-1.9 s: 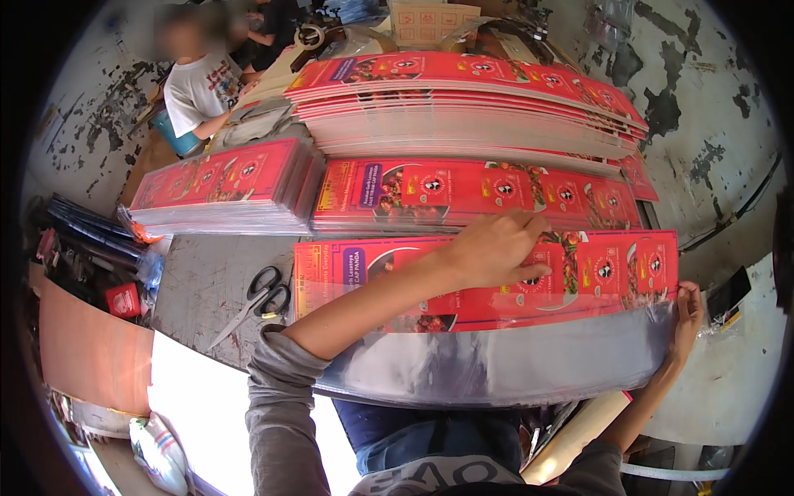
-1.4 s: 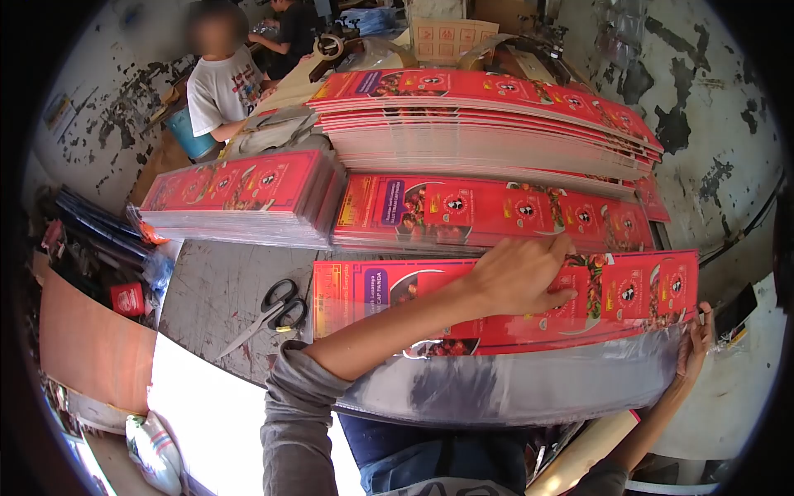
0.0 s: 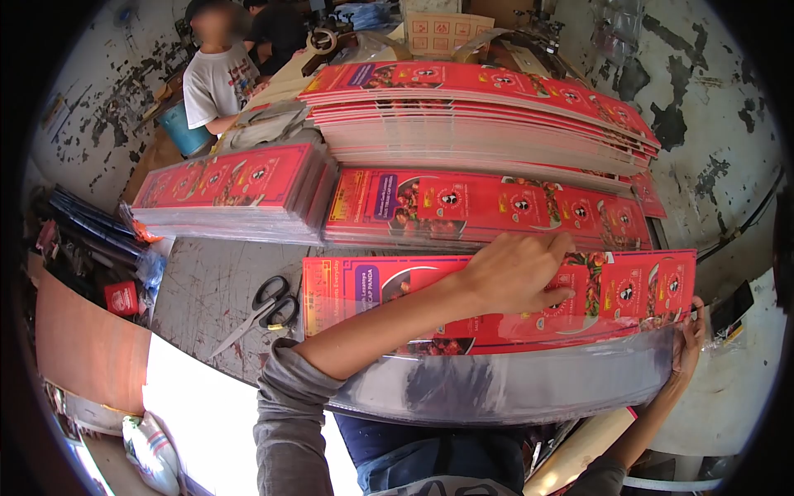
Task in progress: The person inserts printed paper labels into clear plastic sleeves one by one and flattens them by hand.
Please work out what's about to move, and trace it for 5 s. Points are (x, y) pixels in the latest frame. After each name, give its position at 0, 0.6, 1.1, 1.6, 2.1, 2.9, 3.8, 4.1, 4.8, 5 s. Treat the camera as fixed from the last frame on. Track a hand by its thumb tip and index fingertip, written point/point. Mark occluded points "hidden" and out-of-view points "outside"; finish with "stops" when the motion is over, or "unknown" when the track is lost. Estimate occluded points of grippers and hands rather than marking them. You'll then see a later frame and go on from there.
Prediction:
long red printed paper label: (506, 310) (506, 309) (506, 311) (502, 311) (502, 311) (504, 301) (354, 218) (297, 230) (504, 265) (509, 261)
clear plastic sleeve: (506, 367) (505, 366) (505, 367) (505, 368) (503, 368) (497, 373) (487, 359) (487, 367) (484, 362) (478, 360)
left hand: (566, 292)/(561, 246) (565, 291)/(561, 244) (564, 292)/(555, 247) (563, 293)/(555, 247) (559, 293)/(552, 249) (528, 296)/(541, 252) (362, 326)/(360, 322) (357, 331)/(356, 331) (318, 306)/(304, 293) (313, 305)/(308, 298)
right hand: (685, 318)/(691, 298) (687, 316)/(690, 315) (688, 314)/(690, 314) (688, 315)/(689, 311) (689, 314)/(690, 310) (581, 284)/(590, 246) (456, 205)/(488, 175) (353, 209)/(392, 194) (575, 257)/(596, 250) (577, 257)/(599, 252)

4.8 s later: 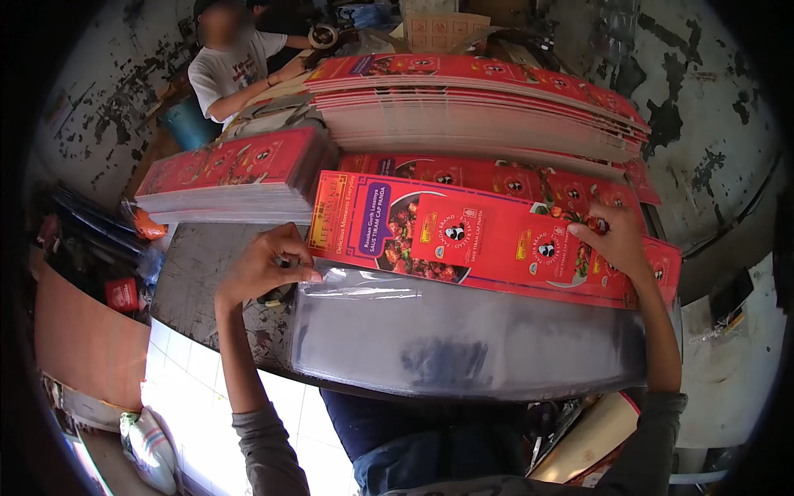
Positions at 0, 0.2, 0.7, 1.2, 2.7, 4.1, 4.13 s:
long red printed paper label: (499, 241) (504, 237) (501, 253) (503, 252) (500, 265) (500, 281) (501, 280)
clear plastic sleeve: (481, 337) (475, 335) (466, 338) (462, 336) (457, 336) (488, 336) (489, 336)
left hand: (316, 276)/(302, 265) (311, 275)/(307, 270) (299, 279)/(304, 270) (306, 273)/(306, 246) (306, 274)/(313, 249) (307, 275)/(328, 226) (307, 276)/(328, 226)
right hand: (568, 230)/(589, 225) (570, 230)/(592, 226) (569, 241)/(581, 229) (575, 242)/(588, 227) (570, 248)/(586, 236) (560, 286)/(566, 241) (555, 288)/(563, 226)

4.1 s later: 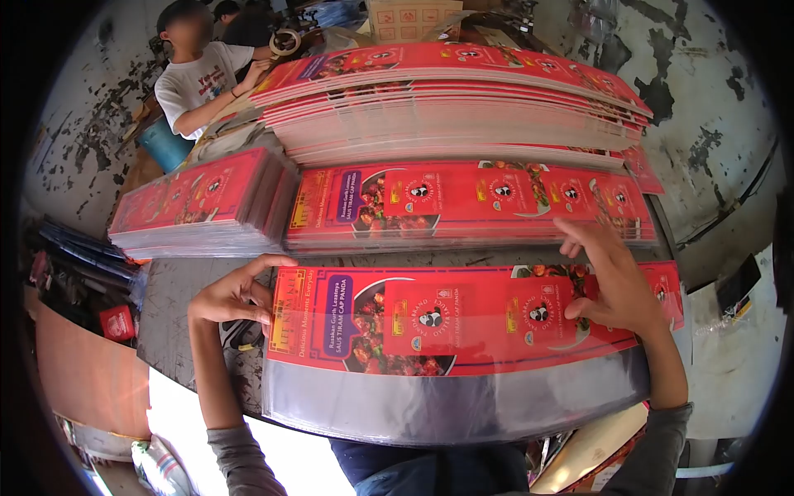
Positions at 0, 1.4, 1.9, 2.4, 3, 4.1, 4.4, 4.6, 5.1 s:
left hand: (272, 322)/(291, 260) (101, 361)/(114, 357) (107, 359)/(109, 350) (93, 329)/(116, 287) (94, 328)/(101, 277) (281, 335)/(263, 257) (321, 340)/(317, 273) (329, 329)/(327, 270) (320, 324)/(322, 262)
right hand: (554, 319)/(563, 244) (540, 330)/(557, 222) (540, 316)/(549, 229) (545, 306)/(538, 239) (542, 305)/(536, 242) (537, 318)/(527, 263) (562, 303)/(559, 242) (575, 357)/(583, 224) (620, 301)/(619, 248)

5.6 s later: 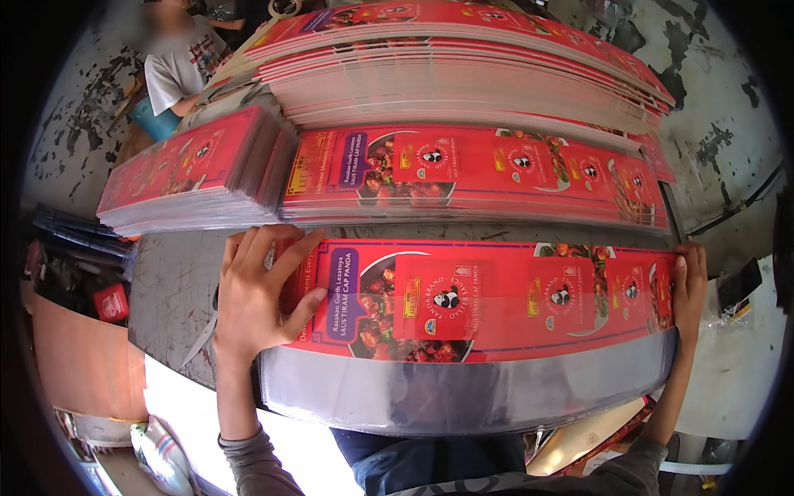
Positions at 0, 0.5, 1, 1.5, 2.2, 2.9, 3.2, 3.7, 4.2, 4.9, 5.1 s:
long red printed paper label: (502, 299) (504, 300) (504, 303) (503, 311) (503, 328) (502, 333) (503, 343) (502, 353) stops
clear plastic sleeve: (490, 366) (490, 366) (490, 366) (490, 366) (495, 361) (496, 355) stops
left hand: (321, 293)/(317, 237) (311, 280)/(310, 238) (302, 266)/(308, 242) (302, 265)/(306, 245) (298, 266)/(299, 264) (311, 270)/(300, 262) (315, 272)/(302, 266) (315, 277)/(290, 286) (304, 279)/(281, 294) (303, 277)/(286, 288) (303, 276)/(287, 288)
right hand: (684, 255)/(680, 249) (678, 254)/(677, 250) (676, 254)/(677, 254) (677, 253)/(679, 256) (675, 253)/(678, 261) (672, 257)/(676, 264) (673, 256)/(675, 262) (672, 254)/(675, 261) (673, 254)/(678, 264) (659, 188)/(684, 202) (672, 207)/(692, 236)

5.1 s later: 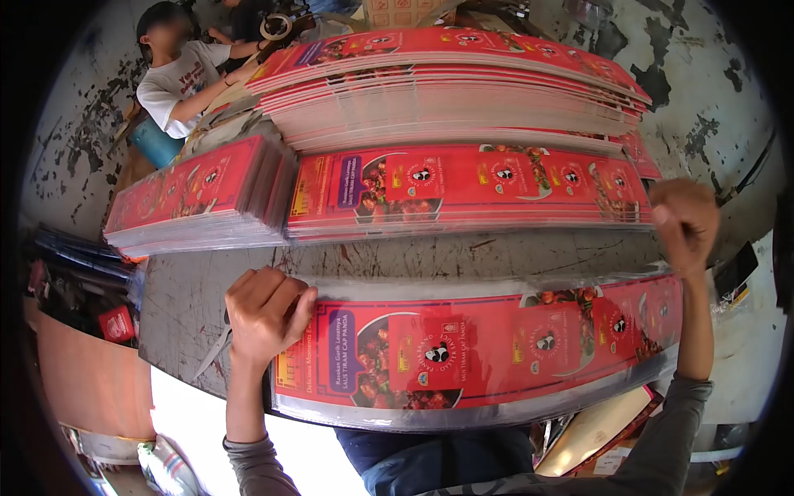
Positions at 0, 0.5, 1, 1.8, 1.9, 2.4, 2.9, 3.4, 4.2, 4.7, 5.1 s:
left hand: (310, 288)/(295, 299) (310, 288)/(297, 297) (331, 317)/(315, 302) (334, 306)/(319, 304) (333, 308)/(319, 303) (349, 331)/(315, 309) (352, 339)/(312, 314) (350, 341)/(311, 319) (339, 324)/(302, 308) stops
right hand: (639, 203)/(665, 227) (594, 307)/(621, 296) (562, 340)/(582, 287) (563, 327)/(594, 280) (562, 326)/(594, 280) (564, 324)/(598, 290) (566, 320)/(602, 294) (567, 313)/(601, 296) (626, 300)/(644, 283) (648, 286)/(667, 283) (650, 285)/(668, 283)

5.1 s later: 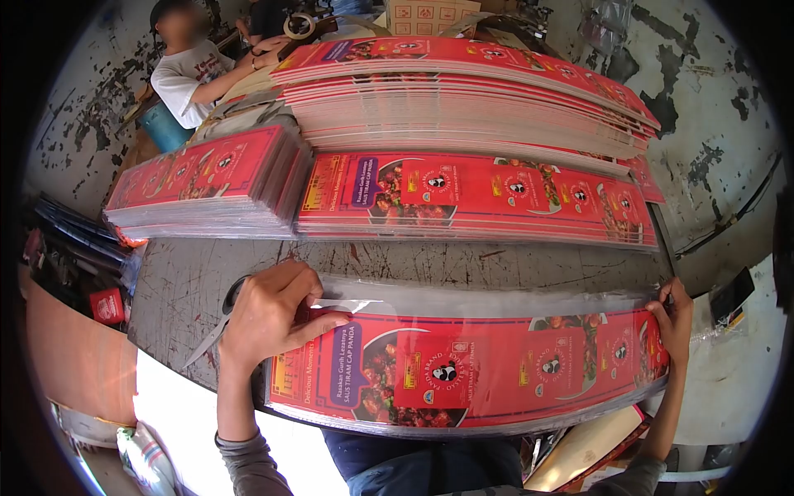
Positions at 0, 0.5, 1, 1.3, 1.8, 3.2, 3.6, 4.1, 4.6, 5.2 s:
long red printed paper label: (500, 370) (500, 369) (501, 369) (500, 370) (499, 370) (496, 193) (490, 186) stops
clear plastic sleeve: (500, 363) (500, 363) (501, 363) (500, 363) (500, 363) (496, 190) (490, 183) stops
left hand: (344, 322)/(306, 302) (337, 317)/(305, 302) (339, 317)/(305, 304) (339, 312)/(306, 303) (336, 312)/(300, 300) (310, 198)/(302, 157) (326, 230)/(338, 206) (316, 229)/(337, 202) (316, 230)/(337, 200) (322, 229)/(337, 201)
right hand: (651, 303)/(669, 302) (662, 305)/(676, 302) (662, 301)/(677, 302) (662, 300)/(677, 302) (663, 300)/(678, 302) (642, 170)/(644, 168) (625, 190)/(633, 182) stops

